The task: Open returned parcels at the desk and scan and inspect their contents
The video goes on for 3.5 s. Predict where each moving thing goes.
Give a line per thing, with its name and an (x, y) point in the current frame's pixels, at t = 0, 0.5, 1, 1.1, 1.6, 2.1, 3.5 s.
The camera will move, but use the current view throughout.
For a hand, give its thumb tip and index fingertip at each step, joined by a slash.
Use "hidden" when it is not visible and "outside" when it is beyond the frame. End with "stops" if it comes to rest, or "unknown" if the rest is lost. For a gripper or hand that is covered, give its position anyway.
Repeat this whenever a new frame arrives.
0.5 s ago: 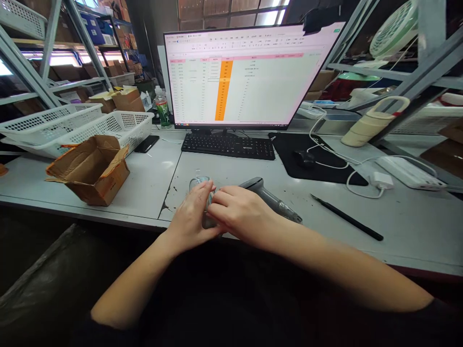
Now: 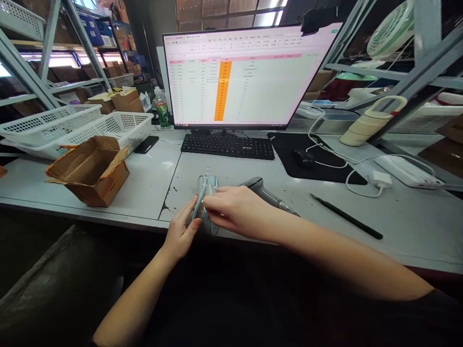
left hand: (200, 217)/(198, 195) (206, 208)/(198, 215) (207, 215)/(195, 223) (207, 216)/(196, 223) (218, 224)/(203, 194) (200, 213)/(200, 195) (185, 206)/(191, 203)
right hand: (207, 214)/(214, 216) (214, 196)/(219, 200) (214, 207)/(220, 212) (214, 203)/(223, 208) (210, 204)/(220, 210) (219, 200)/(225, 205) (210, 217)/(219, 206)

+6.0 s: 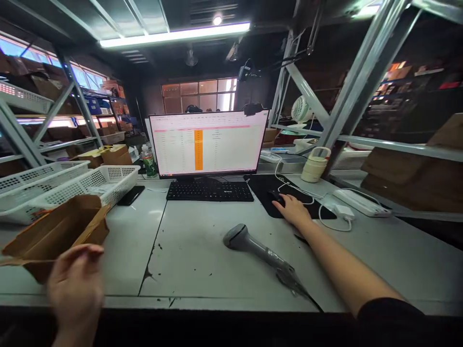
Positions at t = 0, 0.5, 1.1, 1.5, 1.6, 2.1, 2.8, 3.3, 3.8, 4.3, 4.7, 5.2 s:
left hand: (103, 240)/(101, 239) (160, 217)/(160, 219) (160, 225)/(164, 227) (161, 225)/(166, 227) (161, 225)/(166, 227) (168, 223)/(170, 224) (199, 209)/(198, 197) (198, 208)/(196, 198) (200, 209)/(194, 198) (192, 201)/(183, 195) (194, 202)/(185, 194) (193, 200)/(183, 191)
right hand: (274, 201)/(280, 195) (270, 196)/(273, 190) stops

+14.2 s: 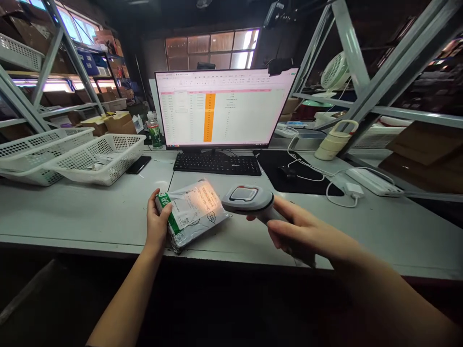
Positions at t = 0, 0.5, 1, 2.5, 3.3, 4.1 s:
slim black utility knife: (329, 226) (329, 226) (329, 226) (266, 203) (225, 197) (220, 200)
gray plastic parcel with green patch: (192, 212) (193, 215) (192, 216) (165, 203) (187, 212) (185, 216)
left hand: (171, 203)/(159, 190) (169, 204)/(158, 191) (169, 203)/(157, 192) (162, 206)/(171, 199) (169, 208)/(177, 205) (149, 200)/(152, 203)
right hand: (265, 223)/(247, 201) (253, 198)/(247, 196) (252, 182)/(244, 179) (259, 189)/(258, 181) (205, 184)/(207, 182) (201, 191)/(202, 190)

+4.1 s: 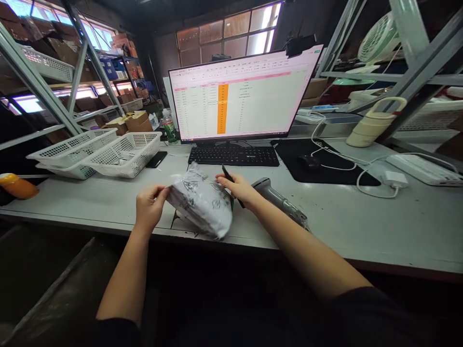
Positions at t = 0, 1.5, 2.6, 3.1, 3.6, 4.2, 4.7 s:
slim black utility knife: (233, 186) (229, 197) (224, 180) (219, 174) (217, 175) (217, 185) (223, 192)
gray plastic parcel with green patch: (200, 202) (201, 205) (198, 205) (201, 204) (202, 199) (197, 202) (190, 204)
left hand: (168, 187)/(170, 190) (186, 212)/(181, 194) (181, 206)/(187, 195) (189, 226)/(194, 204) (188, 216)/(193, 209) (182, 204)/(185, 200) (172, 202)/(170, 203)
right hand: (215, 180)/(216, 179) (214, 186)/(213, 185) (214, 186)/(211, 181) (211, 178)/(212, 178) (222, 178)/(218, 178) (218, 191)/(208, 183) (208, 206)/(198, 201)

